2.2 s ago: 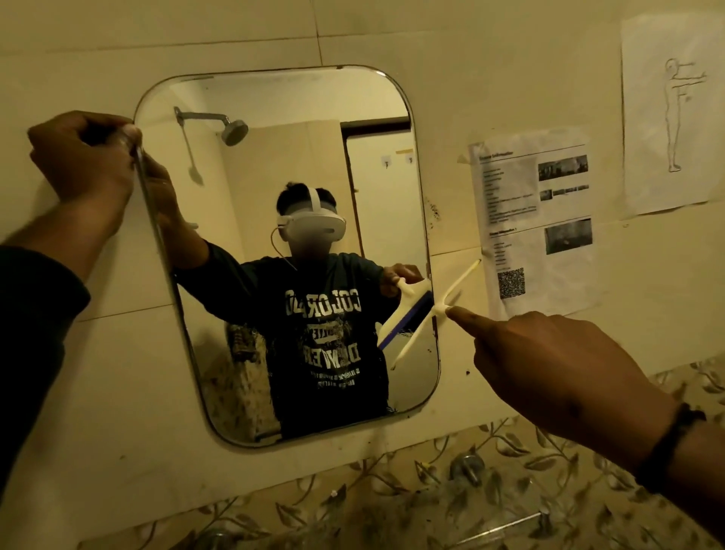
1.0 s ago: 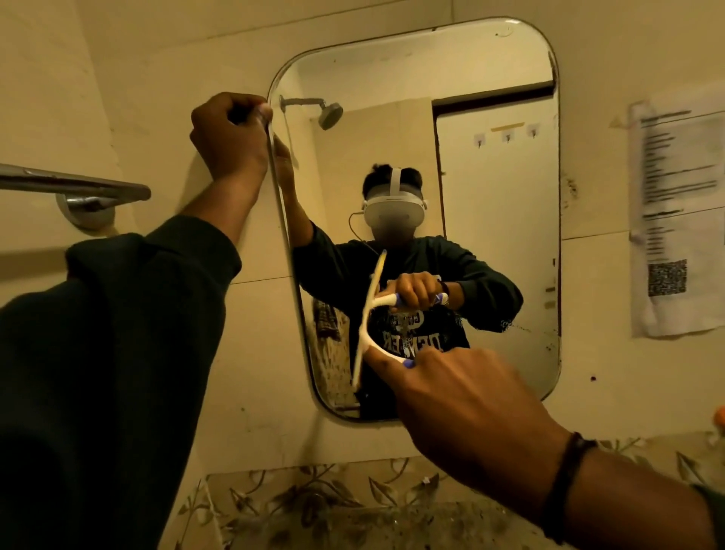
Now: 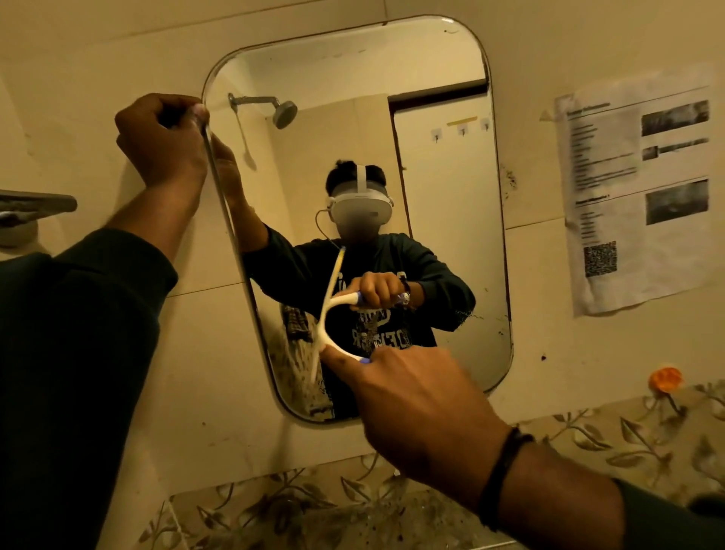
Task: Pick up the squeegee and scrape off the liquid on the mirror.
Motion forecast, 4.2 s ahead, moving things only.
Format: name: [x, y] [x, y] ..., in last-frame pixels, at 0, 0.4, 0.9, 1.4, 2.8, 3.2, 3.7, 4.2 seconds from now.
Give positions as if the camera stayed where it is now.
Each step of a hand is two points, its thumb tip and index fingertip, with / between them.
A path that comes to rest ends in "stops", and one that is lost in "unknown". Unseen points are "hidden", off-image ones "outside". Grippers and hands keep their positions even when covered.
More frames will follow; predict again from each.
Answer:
white and blue squeegee: [328, 342] [400, 347] [444, 351] [398, 337] [494, 310] [433, 349] [285, 412] [370, 424]
left hand: [197, 108]/[199, 100] [198, 106]/[198, 99] [195, 103]/[197, 101] [178, 100]/[184, 109] [192, 101]/[196, 97] [193, 106]/[194, 99] stops
right hand: [357, 374]/[327, 328] [431, 383]/[394, 332] [482, 390]/[444, 334] [430, 376]/[397, 327] [503, 372]/[500, 314] [460, 402]/[445, 339] [319, 460]/[282, 396] [394, 470]/[364, 405]

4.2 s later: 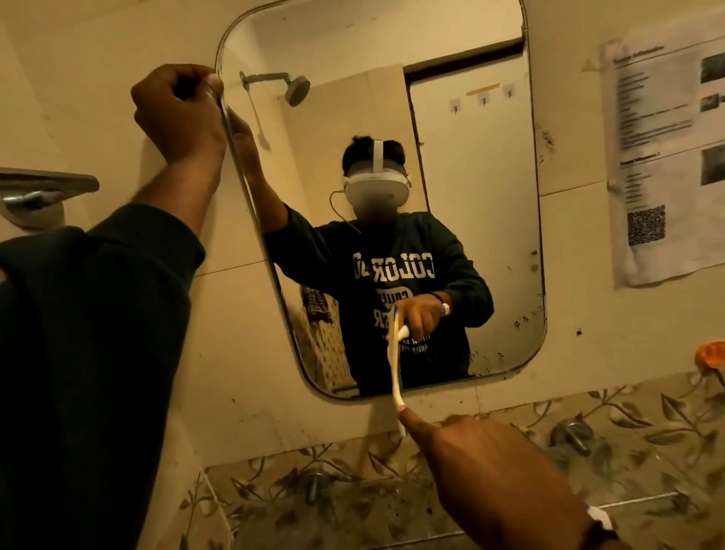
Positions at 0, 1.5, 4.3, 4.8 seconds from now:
white and blue squeegee: [399, 399] [451, 395] [582, 345] [600, 300]
left hand: [211, 76]/[212, 70] [182, 104]/[184, 109] unknown
right hand: [425, 444]/[392, 381] [484, 434]/[451, 375] [640, 388]/[598, 338] unknown

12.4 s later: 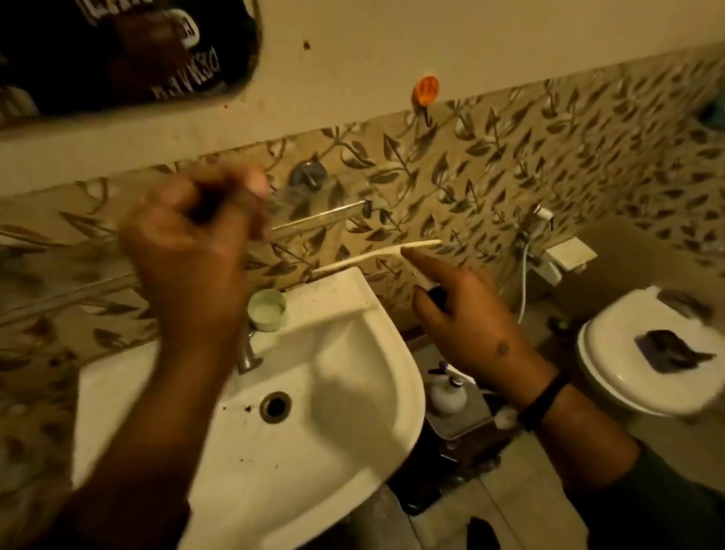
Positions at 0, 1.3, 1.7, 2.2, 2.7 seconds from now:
white and blue squeegee: hidden [574, 268] [514, 325] [476, 351] [474, 347]

